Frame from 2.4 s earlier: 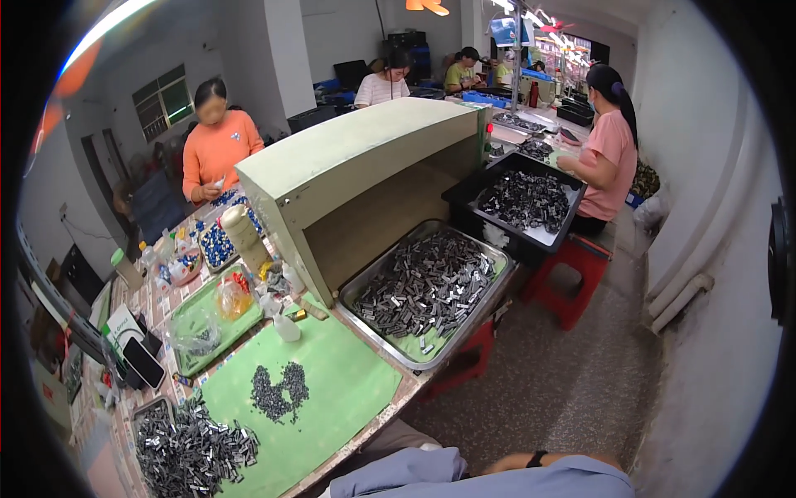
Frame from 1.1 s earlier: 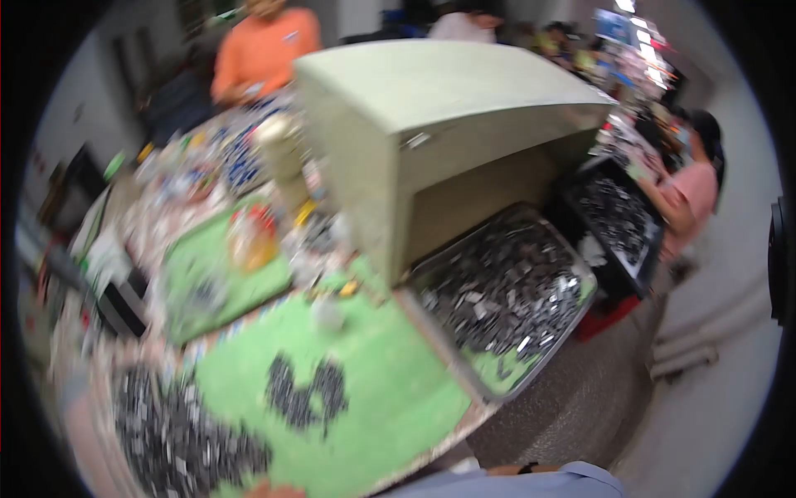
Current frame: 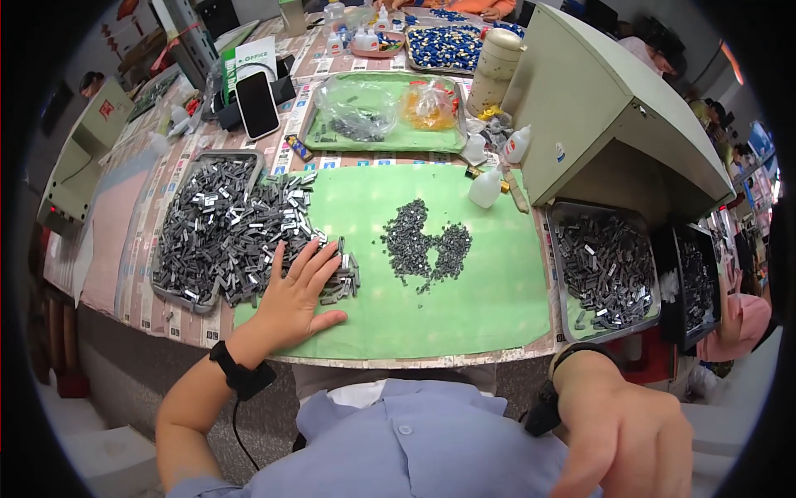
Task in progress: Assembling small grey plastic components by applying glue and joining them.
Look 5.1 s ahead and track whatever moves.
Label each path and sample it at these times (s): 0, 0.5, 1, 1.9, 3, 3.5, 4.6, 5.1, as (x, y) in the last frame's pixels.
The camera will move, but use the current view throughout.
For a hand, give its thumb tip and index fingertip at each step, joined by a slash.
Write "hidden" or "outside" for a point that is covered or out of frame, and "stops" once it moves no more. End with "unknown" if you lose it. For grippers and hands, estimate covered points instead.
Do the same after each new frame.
left hand: (347, 318)/(337, 260) (346, 319)/(339, 258) (345, 288)/(351, 227) (354, 249)/(342, 197) (352, 264)/(342, 257) (339, 256)/(341, 249) (391, 249)/(390, 237) (391, 254)/(384, 239)
right hand: outside outside (662, 230)/(641, 263) (554, 188)/(549, 187) (488, 180)/(520, 162) (476, 184)/(518, 159) (506, 207)/(525, 187) (527, 190)/(520, 194)

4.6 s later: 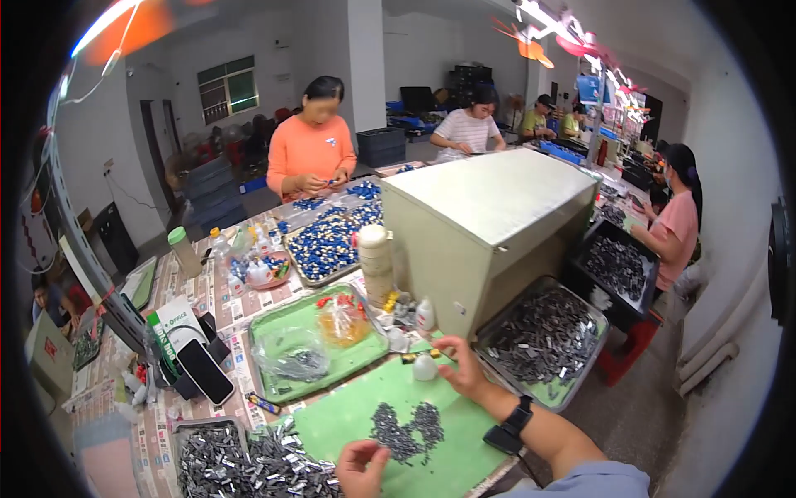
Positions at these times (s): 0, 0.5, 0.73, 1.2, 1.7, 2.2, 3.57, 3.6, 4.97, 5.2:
grey rectangular plastic piece: hidden hidden hidden (359, 440) (372, 451) hidden outside outside (344, 411) (356, 418)
left hand: (383, 450)/(376, 443) (385, 452)/(373, 447) (372, 447)/(363, 444) (354, 443)/(352, 439) (371, 457)/(366, 447) (366, 484)/(370, 470) outside outside (347, 419)/(340, 407) (359, 423)/(353, 411)
right hand: (441, 368)/(445, 343) (448, 345)/(444, 349) (445, 348)/(441, 356) (439, 358)/(437, 370) (453, 345)/(447, 350) (442, 349)/(438, 353) (436, 344)/(441, 331) (436, 345)/(440, 332) (429, 361)/(438, 328) (424, 370)/(428, 343)

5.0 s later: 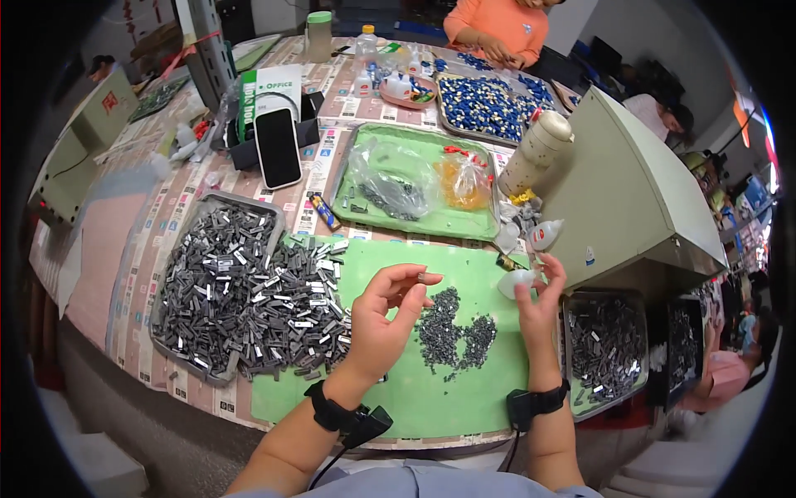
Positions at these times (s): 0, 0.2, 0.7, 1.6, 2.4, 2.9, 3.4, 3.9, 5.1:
translucent white glue bottle: (516, 284) (517, 283) (531, 305) (528, 328) (555, 300) (510, 277) stops
grey rectangular plastic piece: (422, 276) (433, 294) (434, 303) (451, 323) (449, 319) (438, 302) (444, 308) (460, 330) (469, 347)
tiny grey plastic insert: hidden hidden hidden hidden hidden hidden (474, 303) (480, 321) (483, 308)
left hand: (420, 288)/(420, 269) (432, 302)/(435, 283) (434, 310)/(439, 292) (453, 334)/(454, 316) (452, 329)/(449, 314) (442, 311)/(438, 298) (445, 318)/(442, 303) (459, 335)/(461, 324) (467, 358)/(471, 344)
right hand: (522, 285)/(551, 261) (506, 289)/(527, 267) (523, 312)/(521, 282) (537, 333)/(542, 300) (571, 298)/(567, 273) (510, 276)/(534, 256) (482, 311)/(484, 301) (485, 322)/(502, 312) (485, 318)/(509, 298)

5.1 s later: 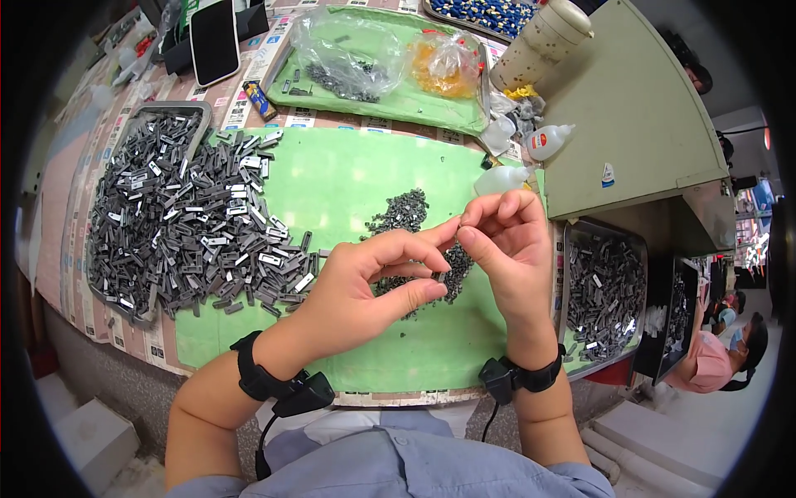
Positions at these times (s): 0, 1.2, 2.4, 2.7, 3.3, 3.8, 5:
grey rectangular plastic piece: (439, 276) (440, 271) (437, 276) (435, 273) (435, 266) (435, 280) (420, 287)
tiny grey plastic insert: (463, 220) (446, 269) (442, 273) (439, 271) (438, 266) (438, 278) hidden
left hand: (436, 293)/(442, 271) (431, 275)/(433, 261) (425, 281)/(427, 272) (425, 278)/(426, 268) (425, 274)/(426, 265) (422, 285)/(431, 272) (413, 265)/(425, 274)
right hand: (466, 235)/(502, 209) (449, 274)/(485, 294) (443, 275)/(477, 268) (444, 273)/(474, 267) (445, 266)/(475, 265) (438, 285)/(485, 273) (428, 292)/(447, 292)

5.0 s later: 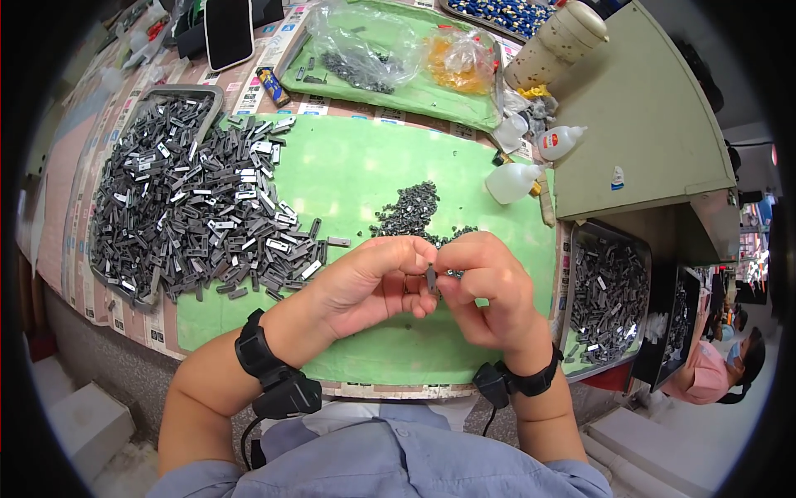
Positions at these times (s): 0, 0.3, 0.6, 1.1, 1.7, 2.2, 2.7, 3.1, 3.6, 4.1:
translucent white glue bottle: (512, 182) (512, 182) (512, 182) (512, 182) (512, 182) (509, 182) (539, 232) (531, 254) (528, 252) (551, 247)
grey rectangular plastic piece: (430, 278) (432, 274) (428, 261) hidden hidden hidden hidden hidden hidden hidden
grey rectangular plastic piece: hidden hidden hidden hidden (379, 199) (419, 221) stops
left hand: (424, 255)/(436, 265) (425, 254)/(433, 262) (419, 261)/(418, 254) (324, 192)/(306, 189) (369, 210)/(363, 202) (416, 239)/(415, 211) (424, 238)/(405, 220) stops
right hand: (438, 284)/(458, 284) (436, 285)/(459, 279) (436, 274)/(460, 263) (623, 253)/(638, 247) (539, 192)/(560, 171) (497, 191)/(517, 172) (525, 249)/(535, 199) (526, 262)/(548, 211) (520, 257)/(540, 208) (546, 250)/(563, 205)

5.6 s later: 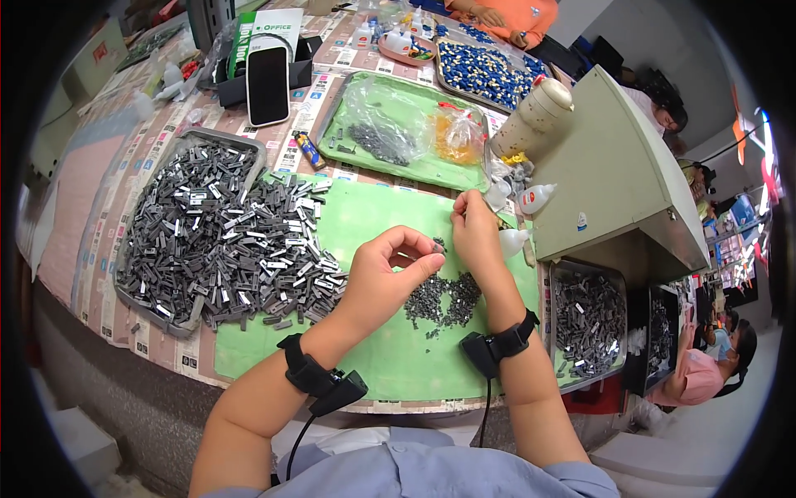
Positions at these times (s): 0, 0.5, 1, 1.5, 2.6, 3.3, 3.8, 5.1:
grey rectangular plastic piece: (439, 250) (461, 285) (464, 303) (465, 307) (441, 264) (428, 252) (419, 243) (444, 268)
tiny grey plastic insert: (455, 214) (471, 255) (474, 267) (476, 271) hidden hidden hidden hidden
left hand: (440, 261)/(432, 254) (461, 293)/(453, 287) (465, 316)/(460, 305) (466, 318)/(461, 306) (443, 277)/(434, 268) (434, 260)/(425, 257) (426, 250)/(417, 247) (446, 273)/(440, 271)
right hand: (460, 217)/(462, 207) (477, 257)/(490, 258) (478, 269)/(502, 266) (479, 272)/(503, 270) (499, 247)/(502, 243) (483, 267)/(486, 263) (453, 254)/(457, 245) (465, 257)/(476, 256)

